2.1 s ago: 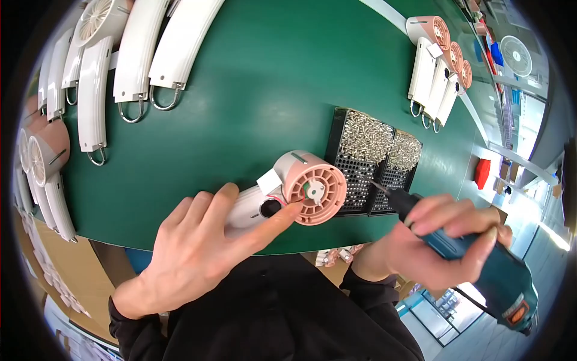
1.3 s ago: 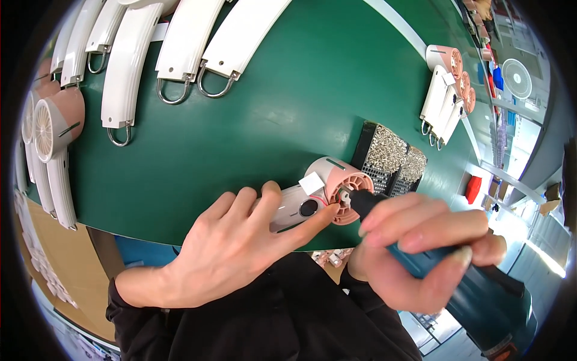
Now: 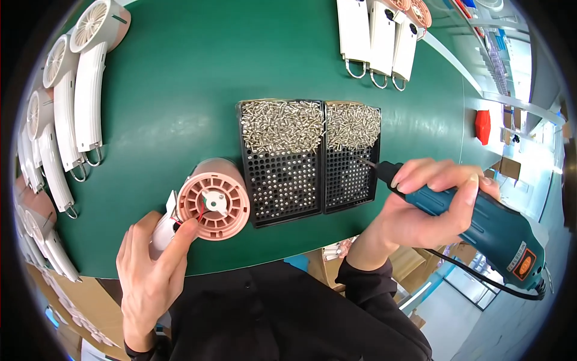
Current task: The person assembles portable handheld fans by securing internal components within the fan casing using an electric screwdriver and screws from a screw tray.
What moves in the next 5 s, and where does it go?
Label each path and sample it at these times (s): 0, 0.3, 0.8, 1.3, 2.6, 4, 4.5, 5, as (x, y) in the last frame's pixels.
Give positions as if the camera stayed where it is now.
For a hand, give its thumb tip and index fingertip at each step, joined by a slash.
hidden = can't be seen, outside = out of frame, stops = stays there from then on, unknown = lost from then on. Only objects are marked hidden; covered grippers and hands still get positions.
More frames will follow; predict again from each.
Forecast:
teal electric screwdriver: (473, 217) (472, 208) (473, 205) (413, 352) (449, 351) (471, 213) (475, 247) (429, 248)
pink and white handheld fan: (191, 212) (188, 211) (192, 209) (208, 207) (182, 175) outside stops
pink and white handheld fan: hidden hidden hidden hidden hidden hidden (140, 104) (172, 116)
left hand: (178, 246)/(191, 220) (173, 249)/(182, 218) (178, 244)/(193, 217) (179, 248)/(206, 217) (172, 224)/(147, 174) unknown
right hand: (475, 182)/(486, 169) (476, 180)/(484, 170) (470, 171)/(477, 163) outside/(493, 355) (468, 357)/(516, 316) (466, 182)/(469, 167) (478, 215)/(488, 189) (423, 220)/(451, 173)

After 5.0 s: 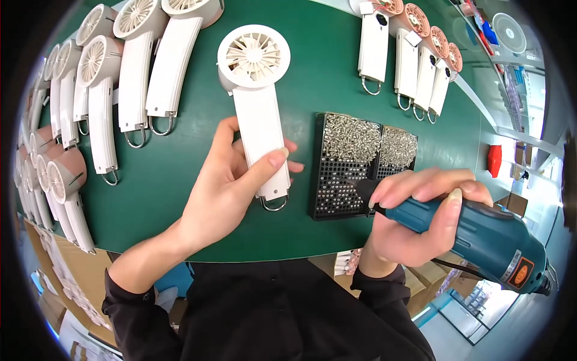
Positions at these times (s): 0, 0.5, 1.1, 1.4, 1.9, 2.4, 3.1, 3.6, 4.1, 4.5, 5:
teal electric screwdriver: (460, 227) (448, 227) (413, 282) (388, 284) (395, 327) (494, 220) (482, 181) (475, 176) (493, 192) (489, 198) (488, 197)
pink and white handheld fan: (258, 108) (259, 110) (275, 117) (270, 117) (268, 121) (259, 112) (276, 91) (272, 103) (269, 86) (250, 96) (255, 94)
left hand: (277, 149)/(268, 124) (279, 156)/(270, 126) (293, 170)/(278, 137) (290, 170)/(275, 135) (285, 160)/(273, 131) (279, 141)/(260, 124) (285, 116)/(277, 106) (282, 129)/(274, 123) (270, 120)/(264, 111) (256, 133)/(233, 121) (308, 145)/(294, 136)
right hand: (458, 205)/(472, 182) (446, 203)/(460, 178) (442, 315)/(462, 258) (390, 314)/(425, 268) (319, 290)/(372, 283) (490, 180)/(501, 175) (499, 166)/(484, 160) (492, 155)/(478, 156) (492, 161)/(495, 159) (492, 168)/(496, 164) (489, 171)/(494, 167)

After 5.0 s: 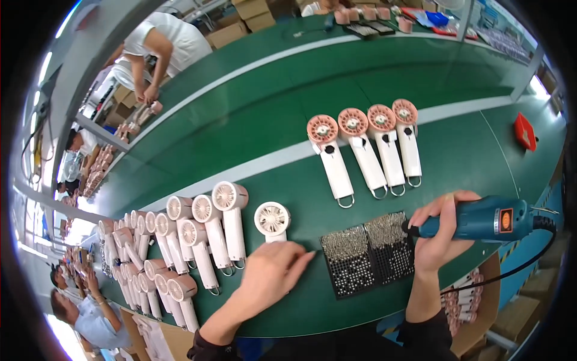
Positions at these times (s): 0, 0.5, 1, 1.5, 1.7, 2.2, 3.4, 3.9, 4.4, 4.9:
teal electric screwdriver: (469, 222) (482, 212) (478, 217) (489, 206) (511, 207) (491, 194) (474, 173) (499, 158) (475, 176) (482, 194)
left hand: (313, 257)/(303, 256) (398, 245)/(408, 227) (402, 241)/(409, 224) (396, 247)/(403, 226) (391, 247)/(396, 232) (381, 236)/(392, 209) (408, 243)/(414, 214) (283, 324)/(270, 312) (310, 299)/(298, 286) (268, 246)/(262, 248)
right hand: (453, 201)/(463, 190) (463, 191)/(469, 178) (475, 186)/(459, 200) (488, 182)/(488, 175) (501, 179)/(502, 176) (475, 169)/(480, 169) (459, 156)/(461, 155) (465, 157)/(468, 155) (448, 156)/(459, 153) (472, 166)/(468, 173)

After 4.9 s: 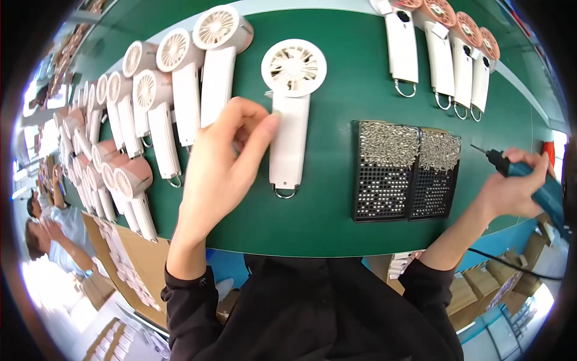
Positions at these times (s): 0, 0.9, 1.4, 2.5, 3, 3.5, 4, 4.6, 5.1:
teal electric screwdriver: (536, 185) (496, 258) (494, 257) (491, 245) (488, 240) (500, 271) (450, 328) (423, 347) (402, 298)
pink and white handheld fan: (290, 113) (282, 183) (302, 195) (292, 196) (299, 184) (295, 180) (313, 183) (320, 189) (314, 181)
left hand: (274, 120)/(262, 121) (263, 203)/(254, 165) (282, 217)/(277, 180) (272, 218)/(270, 173) (284, 208)/(278, 167) (284, 207)/(307, 181) (286, 206)/(320, 179) (288, 213)/(323, 183) (289, 210)/(319, 182)
right hand: (541, 153)/(534, 155) (514, 249)/(528, 220) (514, 245)/(522, 215) (489, 213)/(500, 204) (455, 193)/(478, 195) (487, 223)/(504, 217) outside/(505, 316) (350, 271)/(409, 259) (322, 229)/(360, 224)

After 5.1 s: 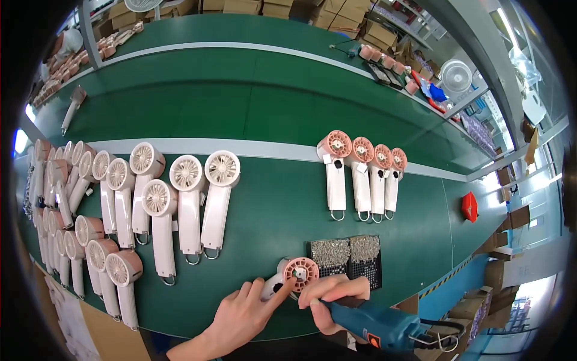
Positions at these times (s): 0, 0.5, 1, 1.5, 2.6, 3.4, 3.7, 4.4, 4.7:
teal electric screwdriver: (365, 320) (359, 323) (437, 298) (429, 282) (428, 281) (373, 302) (373, 315) (417, 312) (432, 297)
pink and white handheld fan: (284, 282) (283, 278) (275, 280) (269, 290) (269, 288) (288, 297) (287, 299) (283, 297) (284, 295)
left hand: (266, 304)/(289, 281) (267, 302)/(291, 279) (264, 299)/(283, 278) (259, 308)/(277, 288) (258, 308)/(276, 289) (267, 320)/(290, 298) (266, 320)/(291, 298) (266, 316)/(292, 295) (271, 317)/(289, 296)
right hand: (304, 302)/(329, 289) (310, 313)/(329, 303) (433, 284)/(439, 273) (428, 266)/(430, 258) (427, 265)/(430, 259) (368, 298)/(375, 283) (341, 300)/(361, 288) (398, 303)/(409, 288) (420, 280)/(425, 275)

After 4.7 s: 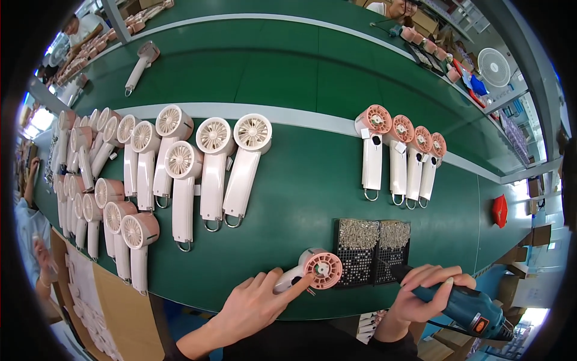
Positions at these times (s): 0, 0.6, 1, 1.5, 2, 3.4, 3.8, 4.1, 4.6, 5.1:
teal electric screwdriver: (455, 302) (453, 304) (454, 303) (450, 286) (436, 278) (387, 313) (358, 297) (343, 292) (420, 321) (478, 239)
pink and white handheld fan: (302, 274) (300, 276) (298, 269) (293, 272) (295, 273) (303, 273) (305, 274) (306, 273) (305, 262) (327, 137)
left hand: (284, 296)/(307, 276) (283, 294)/(308, 275) (281, 293)/(303, 272) (278, 295)/(297, 274) (279, 294)/(300, 275) (283, 296)/(310, 273) (282, 298)/(313, 275) (285, 297)/(313, 276) (283, 283)/(309, 258) (338, 157)/(326, 121)
right hand: (447, 281)/(453, 276) (446, 279)/(451, 277) (458, 282)/(459, 278) (458, 269)/(462, 259) (445, 262)/(450, 249) (418, 329)/(418, 294) (370, 300)/(370, 272) (336, 280)/(350, 267) (420, 323)/(430, 293) (482, 220)/(481, 219)

